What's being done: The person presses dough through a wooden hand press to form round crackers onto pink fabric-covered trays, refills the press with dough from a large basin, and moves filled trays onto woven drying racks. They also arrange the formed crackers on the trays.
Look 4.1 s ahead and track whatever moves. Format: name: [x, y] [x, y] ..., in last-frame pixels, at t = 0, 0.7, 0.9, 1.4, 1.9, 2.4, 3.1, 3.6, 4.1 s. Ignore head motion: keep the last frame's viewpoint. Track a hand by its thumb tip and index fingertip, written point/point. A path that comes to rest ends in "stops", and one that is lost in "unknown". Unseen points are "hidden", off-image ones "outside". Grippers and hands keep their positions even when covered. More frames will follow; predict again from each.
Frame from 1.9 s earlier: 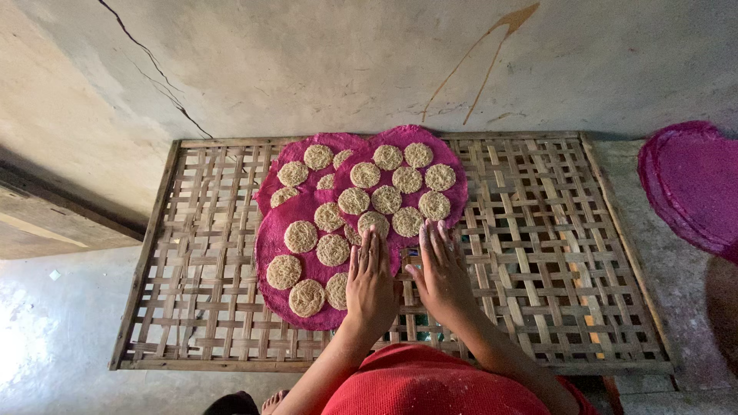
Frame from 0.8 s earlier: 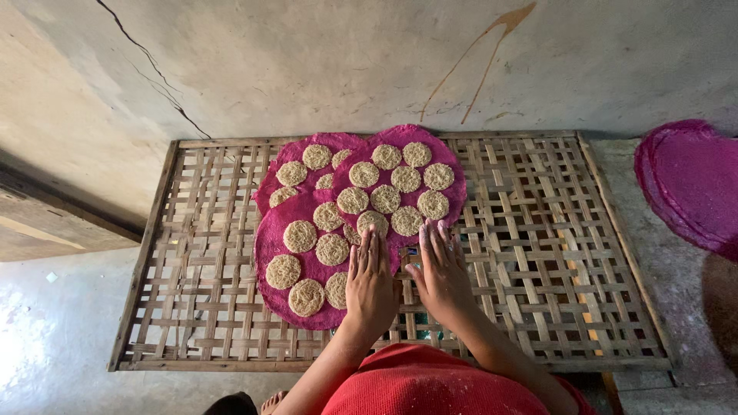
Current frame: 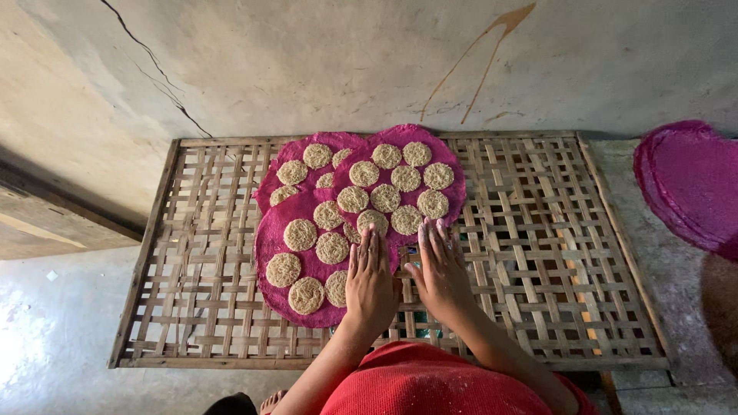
left hand: [395, 274]/[376, 234] [421, 286]/[411, 240] [450, 292]/[446, 245] [662, 407]/[684, 363] outside outside outside outside outside
right hand: [408, 264]/[425, 227] [430, 274]/[452, 237] [458, 279]/[490, 244] [690, 409]/outside outside outside outside outside outside

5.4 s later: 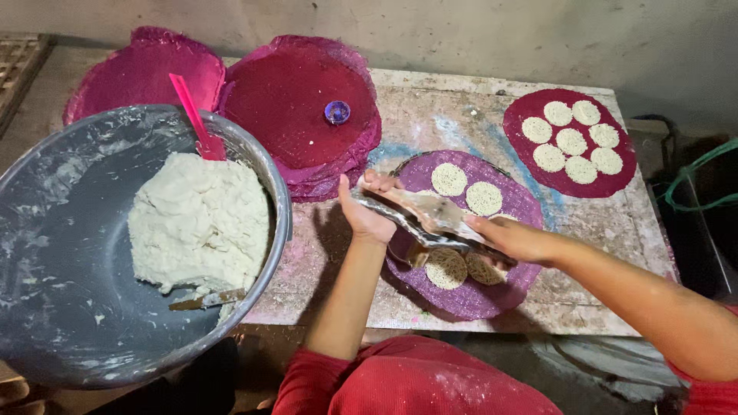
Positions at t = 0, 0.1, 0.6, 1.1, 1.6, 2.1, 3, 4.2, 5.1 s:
wooden hand press with brass nozzle: [429, 219] [421, 218] [415, 222] [420, 216] [427, 210] [450, 183] [404, 353] [308, 264] [136, 332]
left hand: [341, 173]/[367, 184] [334, 176]/[359, 187] [334, 186]/[358, 193] [334, 175]/[358, 182] [352, 185]/[387, 186] [403, 223]/[390, 201] [378, 342]/[391, 307] [320, 306]/[328, 305] [205, 350]/[211, 337]
right hand: [471, 220]/[477, 256] [459, 219]/[473, 252] [453, 220]/[478, 254] [456, 214]/[480, 249] [470, 214]/[478, 245] [480, 220]/[482, 228] [474, 355]/[469, 351] [414, 250]/[415, 242] [392, 217]/[392, 211]

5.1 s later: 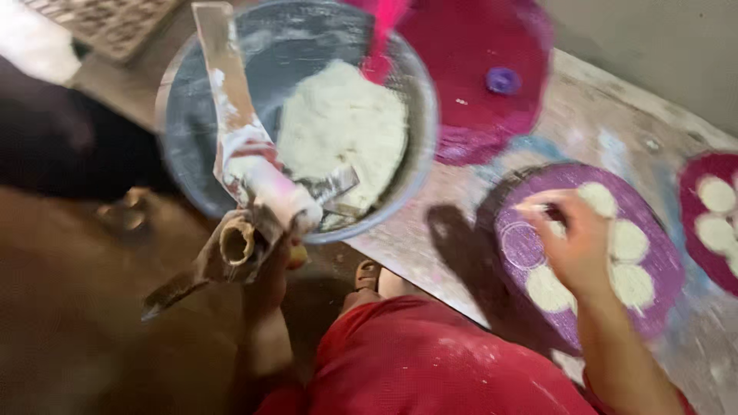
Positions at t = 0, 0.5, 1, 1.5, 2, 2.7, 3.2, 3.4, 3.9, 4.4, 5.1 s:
wooden hand press with brass nozzle: [251, 202] [214, 167] [217, 166] [218, 161] [295, 156] [299, 132] [236, 106] [225, 96] [181, 57] [492, 218] [613, 235]
dough-smeared metal knife: [340, 211] [310, 196] [299, 187] [363, 193] [367, 147] [309, 154] [314, 144] [350, 137] [338, 167] [320, 189] [320, 189]
small lump of white dough: hidden hidden [347, 214] [350, 216] [319, 157] [287, 130] [252, 116] [233, 111] [165, 89] [432, 214] hidden
left hand: [292, 244]/[298, 236] [250, 182]/[236, 171] [253, 173]/[209, 152] [250, 166]/[221, 154] [301, 170]/[279, 122] [322, 166]/[299, 110] [258, 117]/[228, 84] [261, 132]/[218, 84] [221, 105]/[215, 92] [445, 251]/[455, 214] [576, 273]/[608, 229]
right hand: [529, 213]/[532, 206] [348, 216]/[355, 211] [327, 178]/[322, 170] [399, 204]/[388, 205] [390, 145]/[385, 142] [351, 158]/[330, 147] [336, 164]/[321, 135] [371, 162]/[350, 133] [354, 170]/[341, 150] [593, 216]/[572, 129] [713, 340]/[636, 254]

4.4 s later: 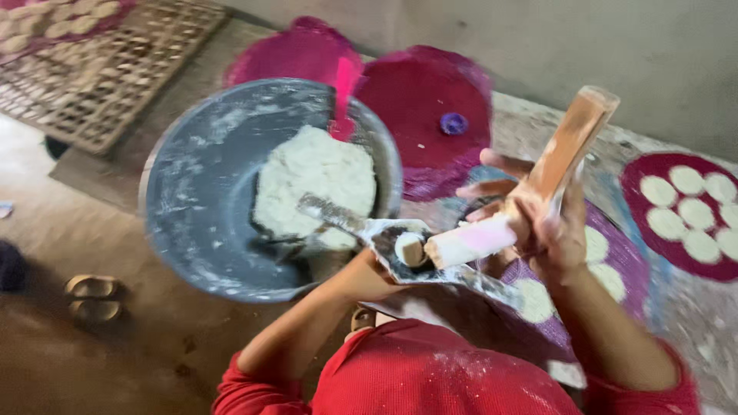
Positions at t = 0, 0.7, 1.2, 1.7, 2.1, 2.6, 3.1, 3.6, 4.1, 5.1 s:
wooden hand press with brass nozzle: [461, 242] [588, 238] [578, 263] [564, 252] [529, 242] [542, 233] [529, 245] [533, 233] [654, 263] [415, 164]
thin white ring mold: [499, 263] [499, 263] [499, 263] [499, 263] [499, 263] [499, 263] [499, 263] [499, 263] [498, 266] [416, 269]
left hand: [428, 281]/[430, 245] [548, 281]/[565, 236] [489, 210]/[526, 179] [483, 192]/[495, 177] [439, 180]/[454, 182] [466, 173]/[478, 177] [460, 182]/[473, 185] [468, 165]/[484, 170] [488, 300]/[484, 231] [424, 285]/[419, 249]
right hand: [537, 226]/[506, 158] [673, 318]/[595, 254] [642, 330]/[595, 328] [620, 291]/[599, 318] [566, 273]/[562, 314] [570, 267]/[577, 307] [563, 272]/[555, 309] [559, 268]/[548, 288] [668, 342]/[624, 304] [451, 191]/[468, 168]

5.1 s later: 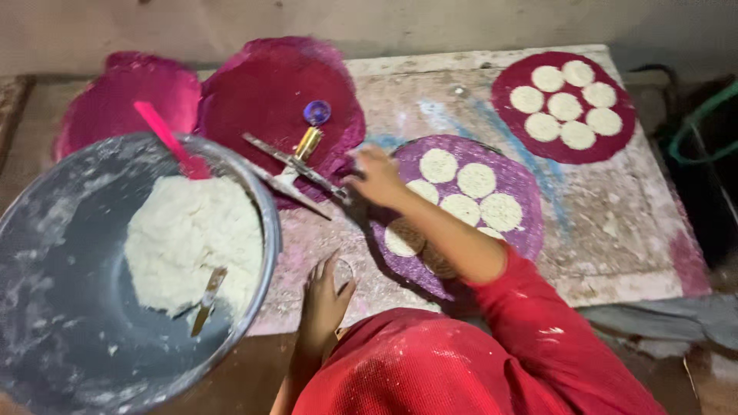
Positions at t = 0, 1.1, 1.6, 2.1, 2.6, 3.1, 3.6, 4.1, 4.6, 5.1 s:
wooden hand press with brass nozzle: [294, 171] [294, 171] [294, 171] [294, 171] [294, 163] [562, 134] [638, 191] [645, 209] [635, 210] [586, 193]
light purple mesh mat with crackers: [459, 211] [540, 182] [612, 175] [598, 174] stops
dark red mesh mat: [280, 110] [280, 110] [280, 110] [280, 110] [280, 110] [278, 115] [326, 41] [443, 178] [445, 203] [445, 203]
left hand: [356, 281]/[336, 249] [442, 181]/[439, 170] [533, 144]/[526, 123] [338, 243]/[318, 230] [326, 254]/[318, 242] [318, 144]/[312, 140] outside [471, 246]/[475, 241] [437, 269]/[440, 250] [320, 265]/[315, 266]
right hand: [343, 179]/[350, 151] [611, 143]/[613, 141] [700, 159]/[714, 146] [407, 189]/[402, 167] [308, 211]/[326, 146] [524, 226]/[543, 191] [590, 252]/[610, 225] [594, 273]/[609, 236] [598, 279]/[601, 225] [561, 260]/[545, 205]

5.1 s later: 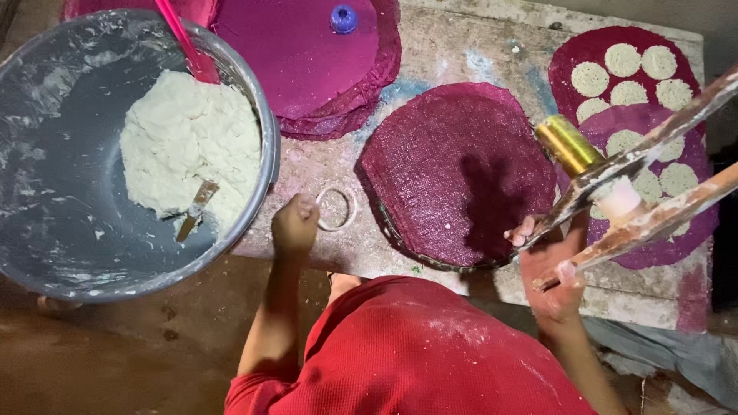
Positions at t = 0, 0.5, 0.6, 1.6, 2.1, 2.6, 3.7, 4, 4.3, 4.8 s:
wooden hand press with brass nozzle: [620, 202] [497, 187] [450, 206] [440, 168] [423, 177] [435, 162] [544, 173] [371, 320] [273, 351] [139, 219]
thin white ring mold: [333, 209] [422, 198] [422, 198] [422, 198] [422, 198] [422, 198] [407, 150] stops
left hand: [317, 204]/[312, 204] [415, 158]/[405, 139] [359, 118]/[416, 108] [363, 113]/[378, 123] [344, 113]/[362, 126] [353, 103]/[371, 116] [425, 189]/[423, 104] [389, 287]/[402, 264] [291, 312]/[307, 290] [117, 273]/[155, 252]
right hand: [564, 264]/[567, 202] [528, 244]/[494, 231] [509, 239]/[480, 252] [480, 184]/[508, 216] [462, 190]/[478, 223] [472, 176]/[489, 201] [523, 231]/[514, 219] [447, 308]/[436, 245] [345, 329]/[352, 294] [212, 111]/[185, 107]

